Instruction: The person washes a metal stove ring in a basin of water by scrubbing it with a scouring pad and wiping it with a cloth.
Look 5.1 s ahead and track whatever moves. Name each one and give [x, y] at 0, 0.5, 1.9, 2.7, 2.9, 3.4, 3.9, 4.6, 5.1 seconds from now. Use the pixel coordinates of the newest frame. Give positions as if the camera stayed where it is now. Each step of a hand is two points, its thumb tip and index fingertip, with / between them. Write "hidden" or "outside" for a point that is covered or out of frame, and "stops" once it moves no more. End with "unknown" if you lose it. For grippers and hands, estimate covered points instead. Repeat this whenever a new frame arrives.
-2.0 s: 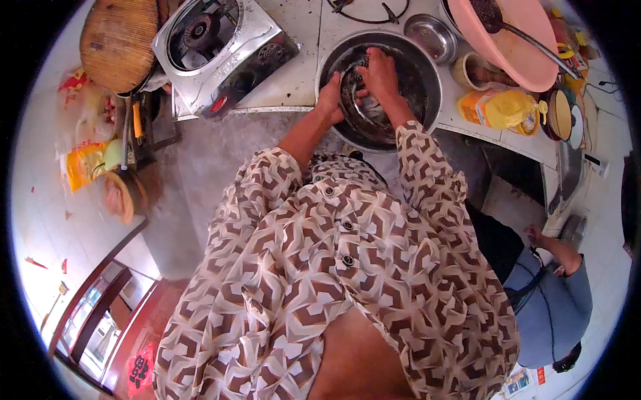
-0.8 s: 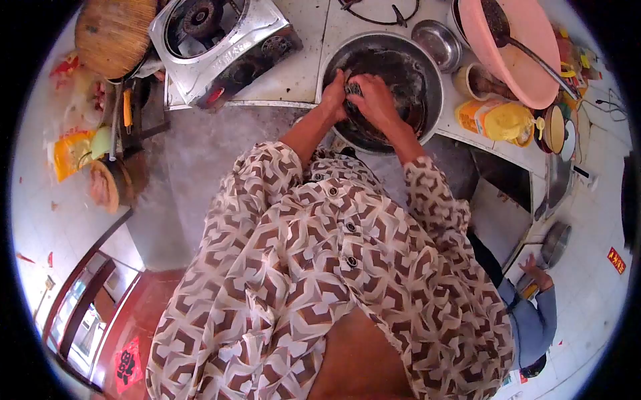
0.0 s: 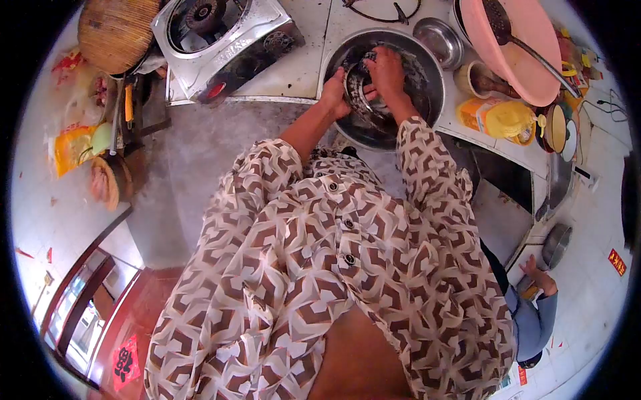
steel wool scouring pad: [370, 57] [348, 76] [354, 66] [351, 60] [351, 93] [348, 82] [384, 58] [370, 60] [374, 58]
right hand: [367, 62]/[375, 51] [344, 81]/[350, 68] [351, 75]/[352, 61] [346, 65]/[355, 56] [349, 100]/[346, 82] [348, 90]/[347, 73] [383, 62]/[390, 53] [368, 64]/[378, 54] [367, 63]/[376, 54]

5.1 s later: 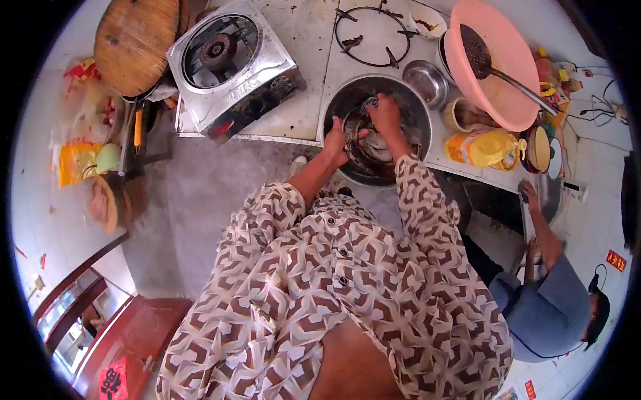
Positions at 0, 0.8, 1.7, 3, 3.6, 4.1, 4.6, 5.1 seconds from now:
round metal stove ring: [374, 137] [369, 128] [354, 91] [361, 103] [367, 115] [365, 117] stops
steel wool scouring pad: [372, 103] [409, 131] [389, 127] [348, 98] [354, 82] [352, 84] [354, 81] [348, 86]
left hand: [335, 117]/[359, 118] [351, 120]/[353, 107] [314, 86]/[323, 85] [325, 94]/[352, 94] [331, 95]/[357, 97] [328, 93]/[353, 94] stops
right hand: [365, 107]/[373, 99] [405, 133]/[406, 123] [382, 136]/[385, 124] [343, 102]/[352, 90] [360, 88]/[356, 77] [350, 89]/[355, 76] [354, 86]/[356, 74] [345, 94]/[347, 81]

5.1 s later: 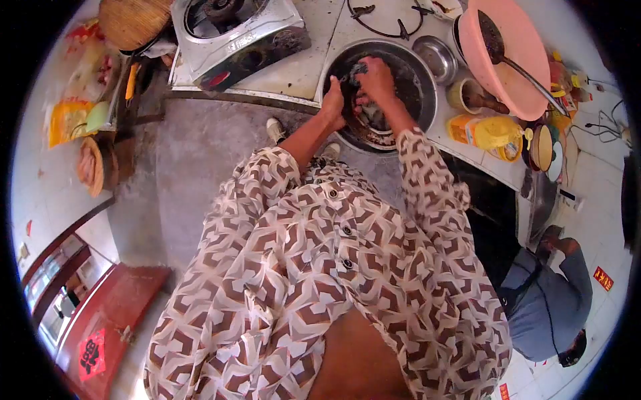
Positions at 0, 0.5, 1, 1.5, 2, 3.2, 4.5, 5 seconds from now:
steel wool scouring pad: [360, 70] [372, 66] [342, 71] [346, 71] [364, 60] [354, 93] [352, 75] [343, 87]
right hand: [355, 78]/[358, 64] [361, 77]/[362, 63] [340, 77]/[345, 60] [344, 74]/[350, 60] [361, 64]/[369, 54] [351, 97]/[358, 81] [354, 81]/[360, 73] [346, 92]/[345, 80]

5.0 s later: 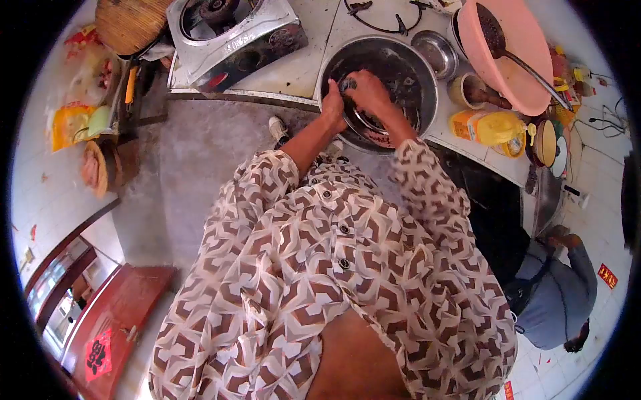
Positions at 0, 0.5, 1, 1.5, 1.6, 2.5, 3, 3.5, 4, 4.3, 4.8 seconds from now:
round metal stove ring: [371, 108] [368, 111] [371, 109] [370, 109] [370, 109] [376, 106] [371, 103] [363, 90] [360, 88] [361, 92] [373, 88]
steel wool scouring pad: [349, 85] [350, 91] [358, 67] [354, 65] [340, 79] [396, 74] [379, 80] [400, 102] [379, 113] [363, 119] [353, 77]
left hand: [330, 79]/[353, 80] [328, 78]/[355, 78] [329, 75]/[357, 78] [324, 74]/[355, 77] [323, 75]/[355, 76] [336, 75]/[357, 79] [338, 81]/[354, 80] [325, 70]/[340, 71] [327, 75]/[350, 82] [328, 74]/[353, 78] [338, 74]/[357, 77]
right hand: [351, 90]/[350, 78] [347, 101]/[344, 87] [358, 71]/[358, 58] [354, 68]/[356, 58] [342, 84]/[342, 72] [393, 78]/[399, 68] [374, 79]/[378, 70] [394, 105]/[400, 91] [376, 116]/[386, 104] [365, 128]/[366, 108] [353, 85]/[361, 71]

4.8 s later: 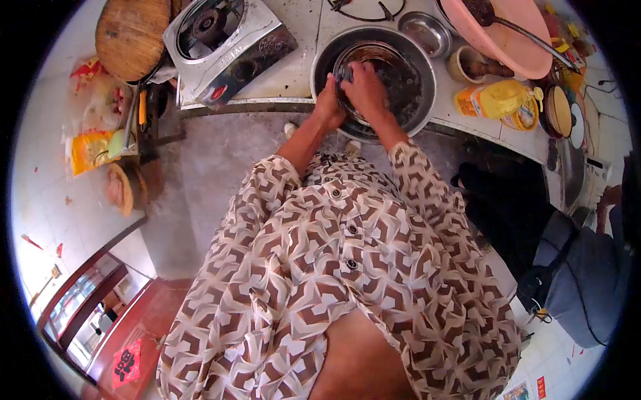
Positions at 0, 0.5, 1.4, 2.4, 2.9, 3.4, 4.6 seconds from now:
round metal stove ring: [368, 84] [368, 94] [368, 91] [375, 91] [374, 94] [379, 90] [362, 77]
steel wool scouring pad: [345, 75] [342, 71] [347, 71] [374, 55] [359, 65] [409, 62] [367, 108]
left hand: [329, 75]/[350, 75] [328, 74]/[348, 76] [331, 74]/[351, 77] [335, 74]/[355, 78] [336, 73]/[355, 78] [347, 82]/[355, 79] [337, 79]/[367, 91]
right hand: [346, 83]/[352, 67] [346, 76]/[350, 60] [347, 78]/[357, 66] [366, 58]/[379, 52] [356, 69]/[366, 59] [400, 66]/[408, 58] [376, 114]/[374, 101]

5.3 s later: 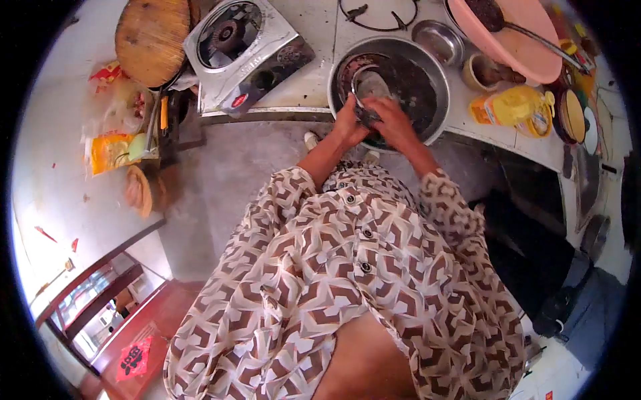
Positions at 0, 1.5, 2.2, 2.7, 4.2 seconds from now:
round metal stove ring: [369, 89] [371, 79] [377, 73] [370, 70] [374, 78]
steel wool scouring pad: [369, 116] [410, 93] [371, 105] [385, 100] [429, 92]
left hand: [351, 94]/[373, 97] [330, 72]/[350, 78] [337, 71]/[354, 75] [333, 71]/[350, 72] [315, 57]/[336, 55]
right hand: [375, 123]/[369, 105] [408, 101]/[414, 82] [372, 114]/[374, 97] [387, 108]/[391, 90] [427, 87]/[432, 78]

